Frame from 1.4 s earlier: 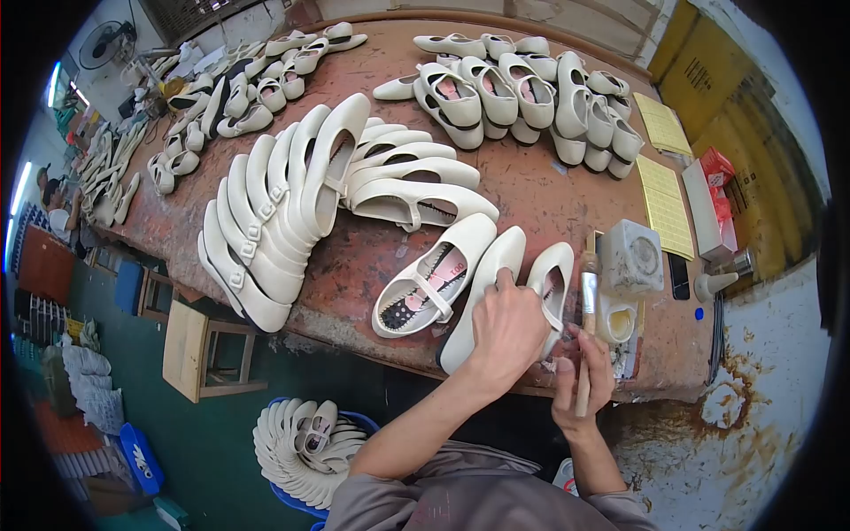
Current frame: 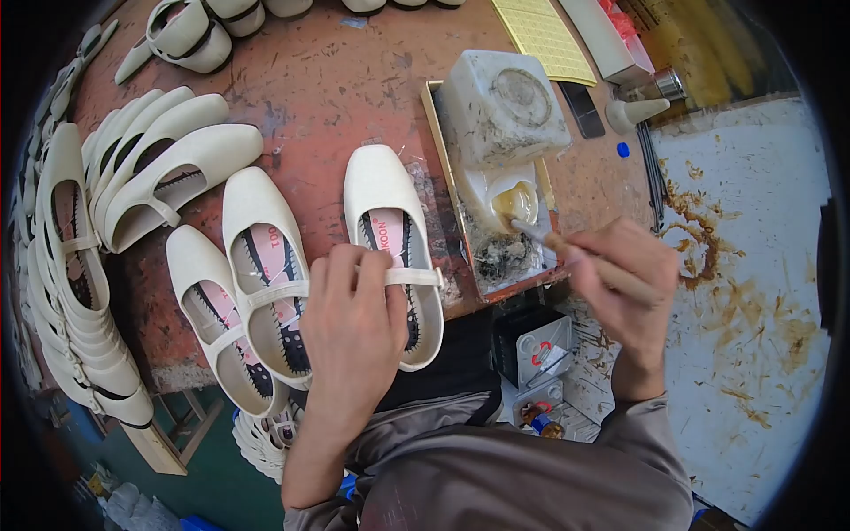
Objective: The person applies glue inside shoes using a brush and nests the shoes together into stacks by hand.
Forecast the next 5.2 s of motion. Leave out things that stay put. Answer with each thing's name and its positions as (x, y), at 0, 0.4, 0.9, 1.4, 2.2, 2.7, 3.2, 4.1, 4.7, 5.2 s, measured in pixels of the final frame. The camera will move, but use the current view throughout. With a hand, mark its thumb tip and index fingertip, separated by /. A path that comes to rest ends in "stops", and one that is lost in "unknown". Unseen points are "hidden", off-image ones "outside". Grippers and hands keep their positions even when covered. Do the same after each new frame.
wooden-handled glue brush: (582, 259) (586, 262) (590, 283) (458, 345) (409, 282) (410, 286) (586, 234) (568, 301) (374, 367) (321, 294)
cream Mary Jane shoe: (268, 272) (268, 272) (268, 272) (268, 272) (268, 272) (268, 272) (315, 265) (309, 271) (304, 269) (302, 266)
left hand: (392, 285)/(385, 265) (379, 294)/(367, 281) (379, 298)/(368, 284) (371, 295)/(362, 284) (373, 288)/(367, 278) (367, 302)/(352, 297) (350, 317)/(348, 292) (295, 313)/(280, 307) (297, 312)/(287, 304) (299, 310)/(285, 300)
right hand: (564, 253)/(565, 249) (566, 262)/(572, 262) (601, 277)/(604, 269) (455, 348)/(444, 326) (431, 299)/(421, 272) (436, 330)/(421, 292) (572, 236)/(576, 229) (562, 294)/(570, 280) (370, 372)/(354, 355) (352, 308)/(320, 285)

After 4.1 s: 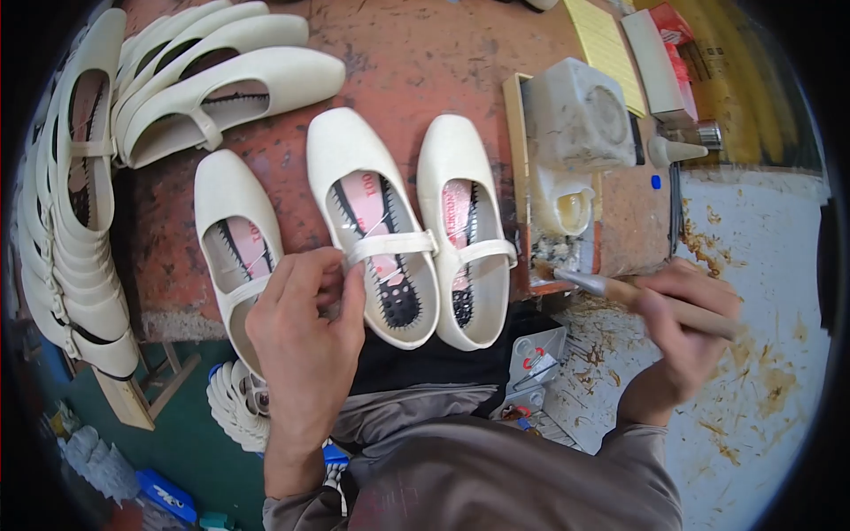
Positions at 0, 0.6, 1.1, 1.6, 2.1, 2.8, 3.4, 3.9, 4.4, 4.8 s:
wooden-handled glue brush: (640, 300) (433, 333) (384, 251) (403, 278) (674, 272) (642, 289) (285, 375) (281, 350) (294, 276) (296, 305)
cream Mary Jane shoe: (242, 255) (242, 255) (242, 255) (242, 255) (253, 262) (298, 251) (300, 247) (298, 245) stops
left hand: (355, 271)/(340, 261) (356, 269)/(349, 258) (359, 268)/(347, 254) (354, 269)/(347, 256) (242, 300)/(240, 265) (279, 283)/(258, 254) (273, 297)/(260, 282) (279, 298)/(263, 281) (277, 291)/(264, 273) (268, 297)/(257, 282)
right hand: (637, 294)/(643, 283) (442, 346)/(429, 326) (419, 276)/(396, 243) (425, 317)/(411, 273) (648, 268)/(651, 253) (632, 265)/(636, 259) (357, 367)/(335, 338) (342, 357)/(305, 337) (327, 297)/(309, 267) (325, 323)/(304, 286)

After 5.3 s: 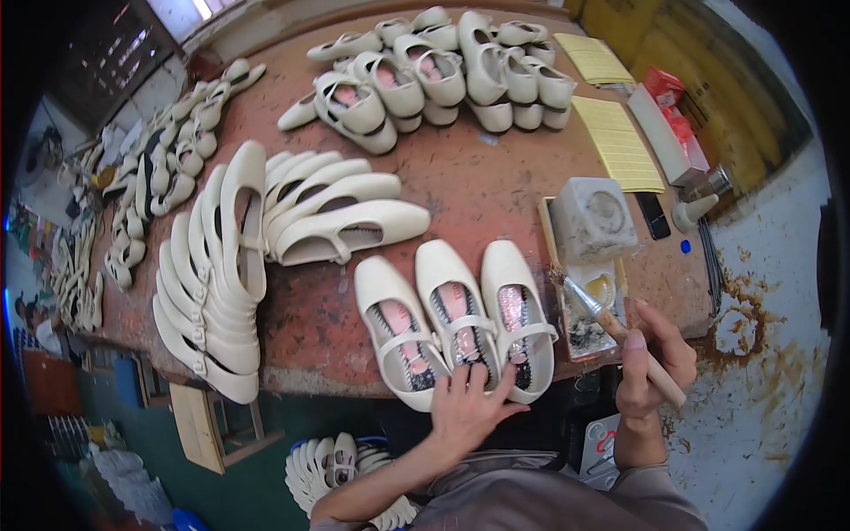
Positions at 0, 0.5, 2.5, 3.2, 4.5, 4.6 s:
wooden-handled glue brush: (616, 332) (710, 320) (624, 261) stops
cream Mary Jane shoe: (518, 319) (498, 75) hidden hidden hidden hidden
cream Mary Jane shoe: (456, 313) (425, 59) hidden hidden hidden hidden
cream Mary Jane shoe: (401, 332) (365, 72) hidden hidden hidden hidden
left hand: (521, 408)/(510, 368) (537, 156)/(470, 136) outside/(558, 464) (479, 285)/(507, 255) unknown
right hand: (630, 339)/(637, 306) (714, 329)/(716, 304) unknown

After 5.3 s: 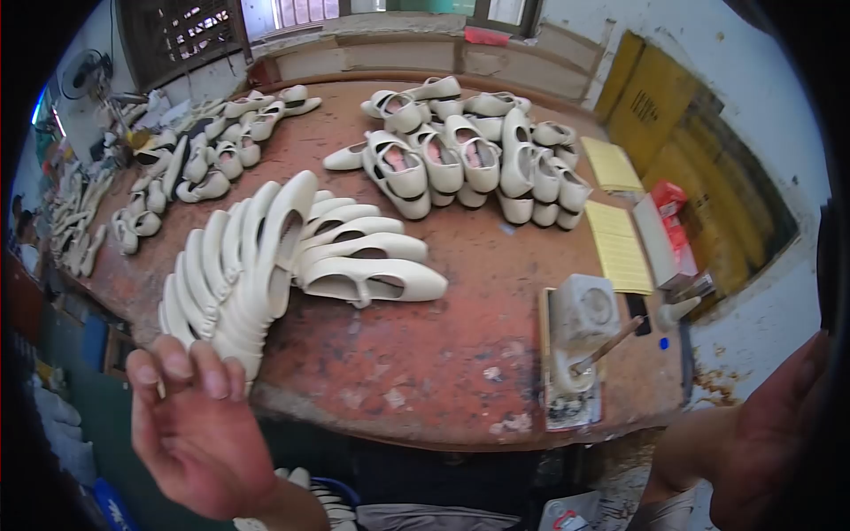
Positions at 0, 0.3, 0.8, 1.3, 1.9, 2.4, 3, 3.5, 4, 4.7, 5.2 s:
wooden-handled glue brush: (607, 346) (607, 346) (607, 346) (607, 346) (607, 346) (603, 367) (617, 385) (610, 396) (580, 412) (529, 402) (521, 404)
cream Mary Jane shoe: (284, 242) (284, 242) (389, 225) (494, 351) (501, 365) stops
cream Mary Jane shoe: (258, 248) (258, 248) (356, 237) (439, 365) (449, 356) (432, 362) stops
cream Mary Jane shoe: (372, 281) (372, 281) (372, 281) (411, 278) (393, 364) (382, 364) stops
left hand: (134, 404)/(148, 372) (245, 271)/(226, 246) (340, 305)/(335, 268) (366, 295)/(363, 289) (438, 448)/(448, 404) (481, 453)/(489, 411) (498, 393)/(505, 376) (491, 396)/(491, 380) (487, 394)/(489, 384) (488, 393)/(492, 382) (493, 390)/(497, 379)

